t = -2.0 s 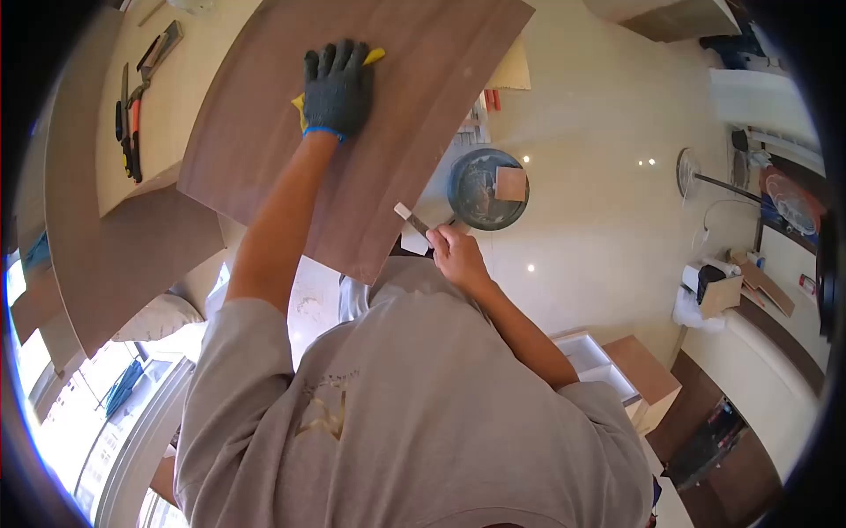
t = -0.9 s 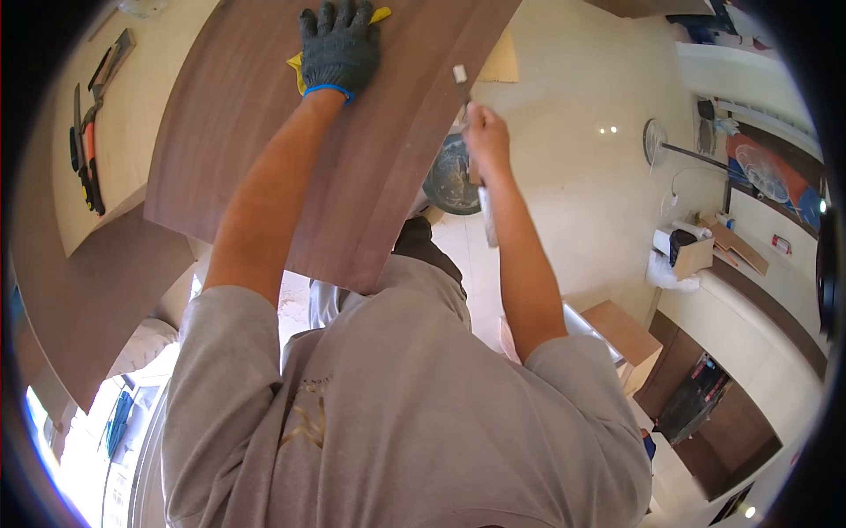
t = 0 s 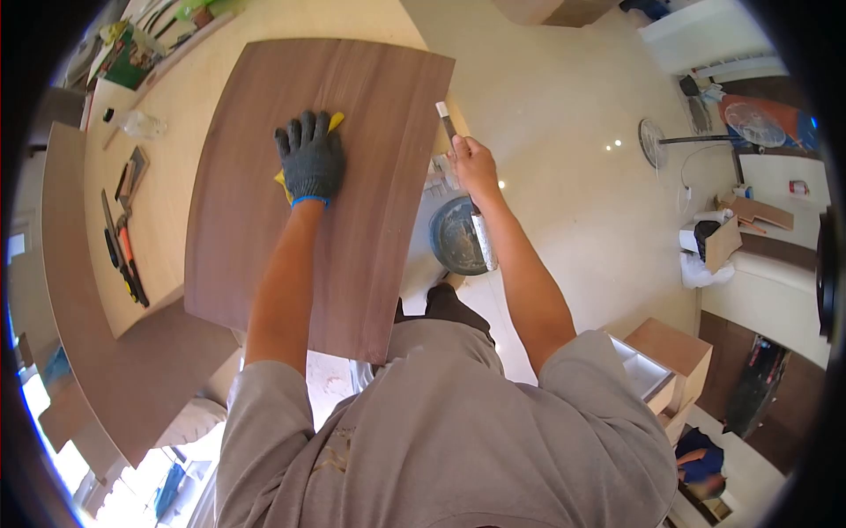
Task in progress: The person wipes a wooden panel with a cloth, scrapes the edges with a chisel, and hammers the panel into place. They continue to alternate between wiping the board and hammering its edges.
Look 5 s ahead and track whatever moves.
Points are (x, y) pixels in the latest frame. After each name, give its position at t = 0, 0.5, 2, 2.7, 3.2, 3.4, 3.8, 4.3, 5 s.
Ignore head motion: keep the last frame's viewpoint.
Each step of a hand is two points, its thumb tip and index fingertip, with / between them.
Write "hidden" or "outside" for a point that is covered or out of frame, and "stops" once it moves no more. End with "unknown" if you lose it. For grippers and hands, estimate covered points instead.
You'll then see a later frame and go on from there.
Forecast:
yellow cloth: (304, 158) (383, 104) (311, 412) (348, 399) (301, 408) (240, 348) (257, 212) (251, 194) (286, 190)
long chisel with white handle: (467, 182) (519, 319) (536, 288) (486, 360) (439, 343) (426, 329) (419, 216) (437, 219) (466, 303)
left hand: (333, 135)/(321, 115) (419, 92)/(410, 70) (318, 414)/(297, 403) (322, 365)/(334, 358) (283, 364)/(289, 379) (246, 335)/(244, 329) (288, 158)/(277, 144) (280, 134)/(267, 122) (338, 143)/(327, 122)
right hand: (454, 138)/(452, 154) (513, 288)/(508, 303) (525, 272)/(526, 283) (475, 322)/(471, 332) (432, 337)/(431, 349) (415, 318)/(418, 320) (406, 186)/(410, 199) (415, 177)/(421, 192) (463, 260)/(454, 277)

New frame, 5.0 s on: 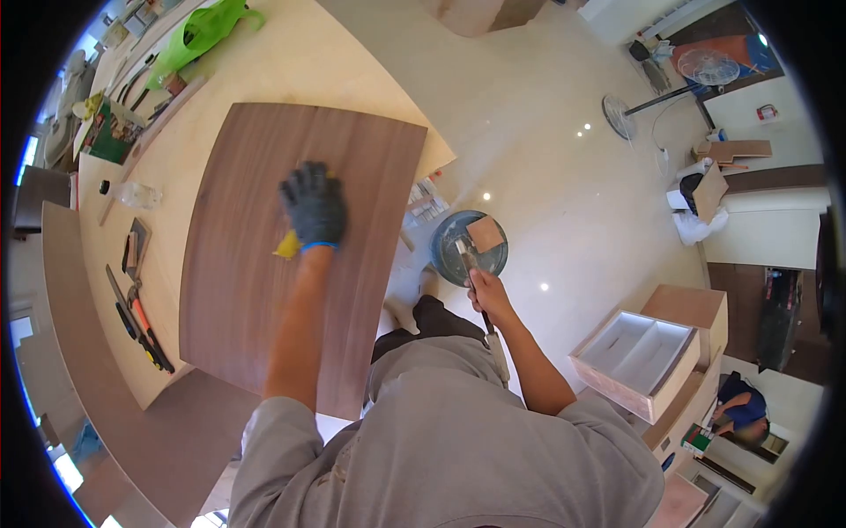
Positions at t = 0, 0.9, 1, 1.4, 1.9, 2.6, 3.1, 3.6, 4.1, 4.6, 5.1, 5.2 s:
brown wooden panel: (291, 244) (291, 244) (293, 241) (296, 237) (290, 245) (333, 227) (318, 239) stops
yellow cloth: (293, 235) (311, 275) (275, 275) (256, 253) (299, 415) (268, 247) (308, 170) (307, 170) (306, 169) (421, 215) (244, 365) (259, 351)
long chisel with white handle: (482, 306) (485, 212) (484, 186) (442, 131) (440, 139) (499, 242) (474, 200) (469, 195) (490, 227) (539, 297) (473, 448) (463, 455)
left hand: (334, 182)/(319, 166) (337, 229)/(320, 209) (285, 219)/(264, 209) (260, 195)/(241, 192) (259, 391)/(259, 396) (292, 201)/(279, 191) (350, 128)/(331, 117) (349, 125)/(329, 116) (350, 125)/(331, 115) (481, 227)/(478, 206) (291, 383)/(292, 363) (316, 368)/(318, 345)
right hand: (471, 268)/(466, 285) (480, 198)/(479, 211) (470, 171)/(474, 182) (400, 131)/(409, 121) (407, 135)/(413, 124) (489, 235)/(491, 242) (462, 192)/(467, 197) (454, 186)/(460, 191) (475, 214)/(482, 220) (533, 269)/(527, 282) (477, 424)/(469, 434) (470, 431)/(461, 440)

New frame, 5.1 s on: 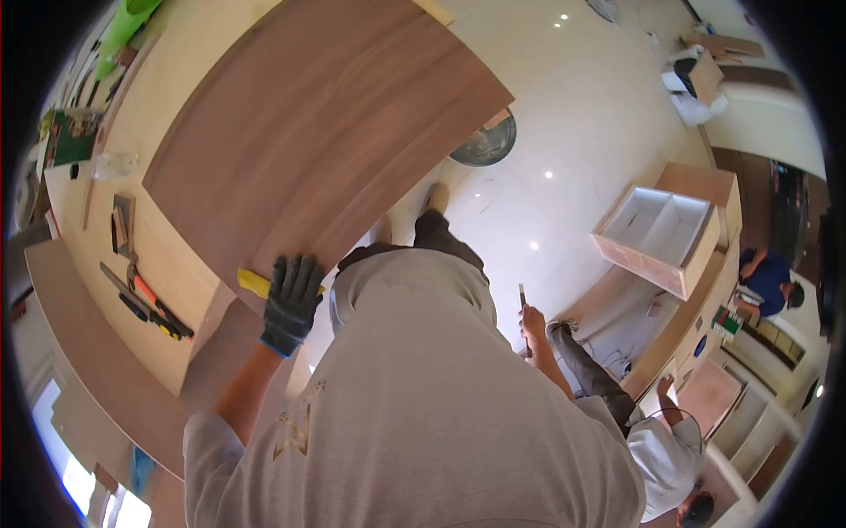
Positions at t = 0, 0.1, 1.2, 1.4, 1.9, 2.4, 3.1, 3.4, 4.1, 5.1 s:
yellow cloth: (264, 285) (279, 263) (228, 93) (228, 95) (228, 95) (225, 96) (279, 161) (386, 171) (234, 135) (261, 316)
long chisel with white handle: (526, 330) (517, 340) (397, 255) (425, 226) (450, 201) (424, 230) (434, 329) (410, 376) (430, 302) (421, 300)
left hand: (323, 291)/(319, 265) (348, 263)/(346, 235) (278, 60)/(271, 49) (280, 61)/(273, 48) (280, 60)/(273, 45) (276, 61)/(271, 46) (342, 157)/(339, 127) (442, 190)/(449, 159) (275, 102)/(270, 88) (300, 326)/(302, 304)
right hand: (524, 302)/(518, 315) (519, 312)/(511, 323) (391, 240)/(388, 243) (422, 194)/(419, 199) (448, 164)/(444, 174) (419, 195)/(416, 205) (443, 303)/(434, 307) (419, 349)/(413, 353) (448, 267)/(430, 270) (433, 259)/(419, 264)

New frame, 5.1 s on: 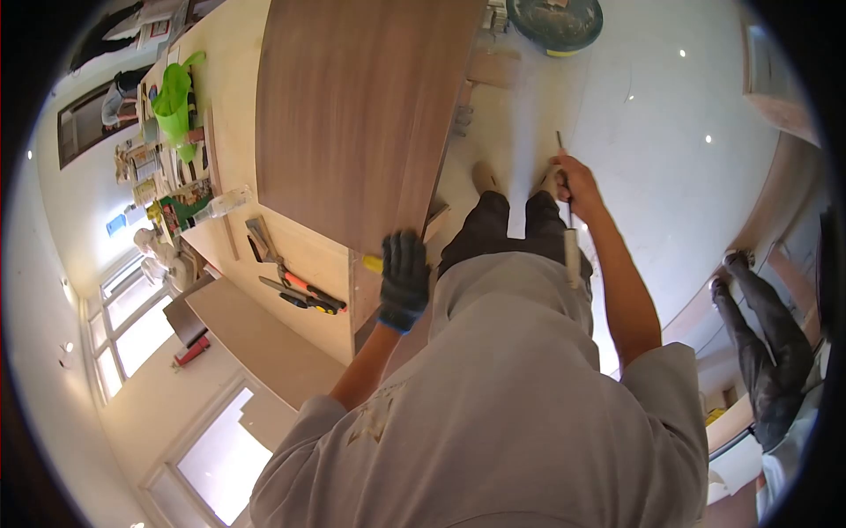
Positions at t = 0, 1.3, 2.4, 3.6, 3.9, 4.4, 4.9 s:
yellow cloth: (379, 265) (305, 167) (304, 166) (290, 179) (291, 179) (301, 170) (303, 170)
long chisel with white handle: (567, 205) (496, 104) (502, 80) (465, 122) (532, 70) (498, 70) (335, 88)
left hand: (429, 267)/(419, 242) (269, 127)/(261, 126) (270, 126)/(262, 126) (266, 126)/(260, 129) (267, 125)/(258, 128) (269, 129)/(265, 125) (266, 126)/(256, 129)
right hand: (559, 150)/(550, 163) (469, 68)/(475, 81) (465, 40)/(476, 55) (447, 82)/(454, 91) (580, 22)/(545, 29) outside/(494, 8) (291, 74)/(294, 54)

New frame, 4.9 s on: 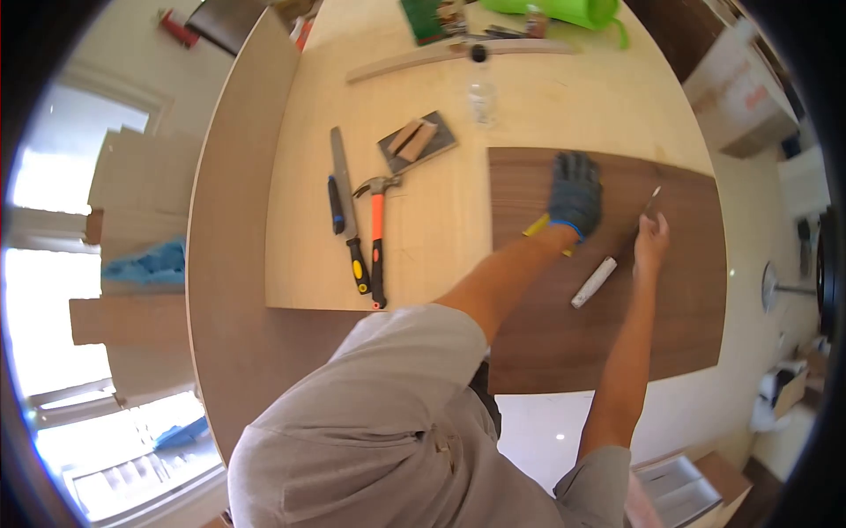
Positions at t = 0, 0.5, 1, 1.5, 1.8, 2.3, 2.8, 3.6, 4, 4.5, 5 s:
yellow cloth: (543, 223) (382, 213) (372, 218) (555, 281) (562, 303) (534, 374) (685, 347) (696, 361) (698, 361) (721, 329) (713, 295)
long chisel with white handle: (619, 248) (565, 179) stops
claw hammer with orange and black handle: (378, 231) (379, 244) (433, 254) (549, 471) (519, 484) (636, 494) (656, 463) (713, 392) (712, 388) (691, 404) (672, 391)
left hand: (601, 187)/(592, 164) (376, 179)/(387, 173) (353, 181)/(362, 169) (605, 327)/(620, 319) (615, 331)/(627, 319) (581, 377)/(596, 363) (699, 370)/(716, 362) (691, 357)/(712, 336) (691, 356)/(713, 336) (717, 354)/(727, 339) (718, 340)/(715, 327)
right hand: (644, 216)/(656, 213) (386, 248)/(396, 240) (418, 254)/(427, 236) (567, 468)/(563, 455) (536, 480)/(535, 470) (634, 500)/(636, 486) (661, 468)/(655, 457) (724, 396)/(722, 380) (723, 395)/(719, 380) (703, 407)/(697, 396) (683, 396)/(682, 383)

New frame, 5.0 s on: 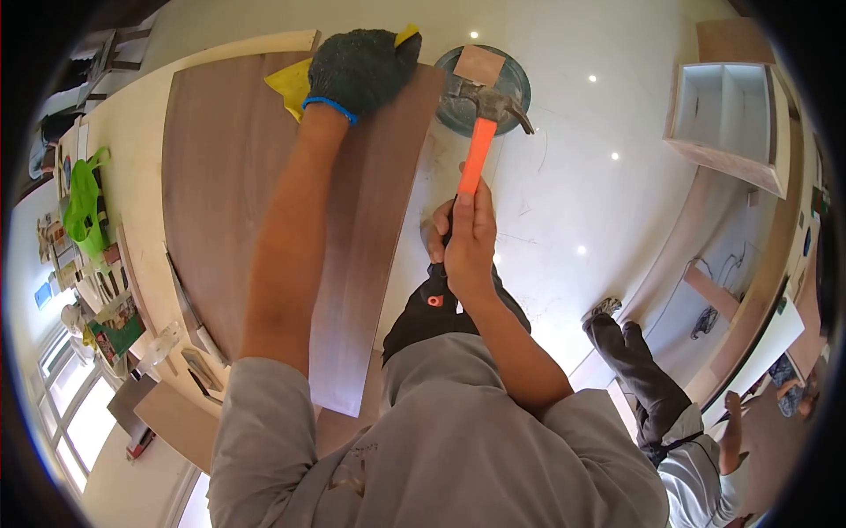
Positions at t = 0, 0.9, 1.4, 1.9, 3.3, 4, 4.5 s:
yellow cloth: (301, 82) (294, 83) (288, 86) (287, 86) (282, 84) stops
claw hammer with orange and black handle: (467, 187) (461, 186) (445, 201) (447, 193) (456, 214) (432, 205) (431, 223)
left hand: (409, 47)/(390, 48) (398, 45)/(381, 40) (391, 36)/(365, 51) (395, 34)/(368, 47) (389, 26)/(359, 40) stops
right hand: (467, 191)/(456, 167) (464, 185)/(458, 158) (446, 206)/(441, 177) (449, 197)/(447, 167) (462, 219)/(457, 191) (433, 213)/(432, 185) (434, 231)/(434, 201)

